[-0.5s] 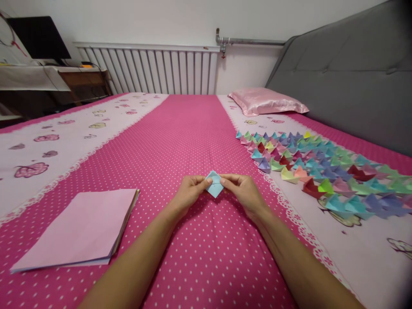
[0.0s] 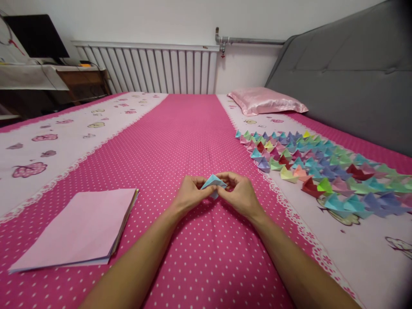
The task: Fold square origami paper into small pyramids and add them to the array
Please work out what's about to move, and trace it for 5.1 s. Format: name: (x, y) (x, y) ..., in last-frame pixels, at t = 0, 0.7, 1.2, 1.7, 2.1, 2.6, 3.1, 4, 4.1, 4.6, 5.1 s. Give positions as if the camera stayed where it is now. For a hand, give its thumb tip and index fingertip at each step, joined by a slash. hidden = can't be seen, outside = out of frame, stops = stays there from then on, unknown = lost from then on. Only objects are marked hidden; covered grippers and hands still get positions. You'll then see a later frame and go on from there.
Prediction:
light blue folded origami paper: (214, 184) (211, 184) (217, 186) (215, 186) (217, 186) (216, 178) (219, 181) (219, 175) (219, 174) (216, 171) (216, 173)
left hand: (218, 187)/(217, 192) (213, 185)/(212, 190) (219, 186)/(215, 192) (214, 187)/(212, 192) (212, 190)/(213, 193) (223, 187)/(220, 182) (215, 187)/(217, 185) (220, 181)/(217, 173) (220, 181)/(217, 173) (215, 174)/(214, 175) (215, 174)/(213, 163)
right hand: (217, 187)/(213, 178) (222, 184)/(217, 173) (217, 181)/(213, 182) (215, 183)/(213, 187) (216, 183)/(216, 190) (220, 177)/(219, 180) (221, 183)/(220, 177) (224, 177)/(224, 172) (223, 177)/(223, 173) (223, 174)/(220, 174) (222, 174)/(222, 175)

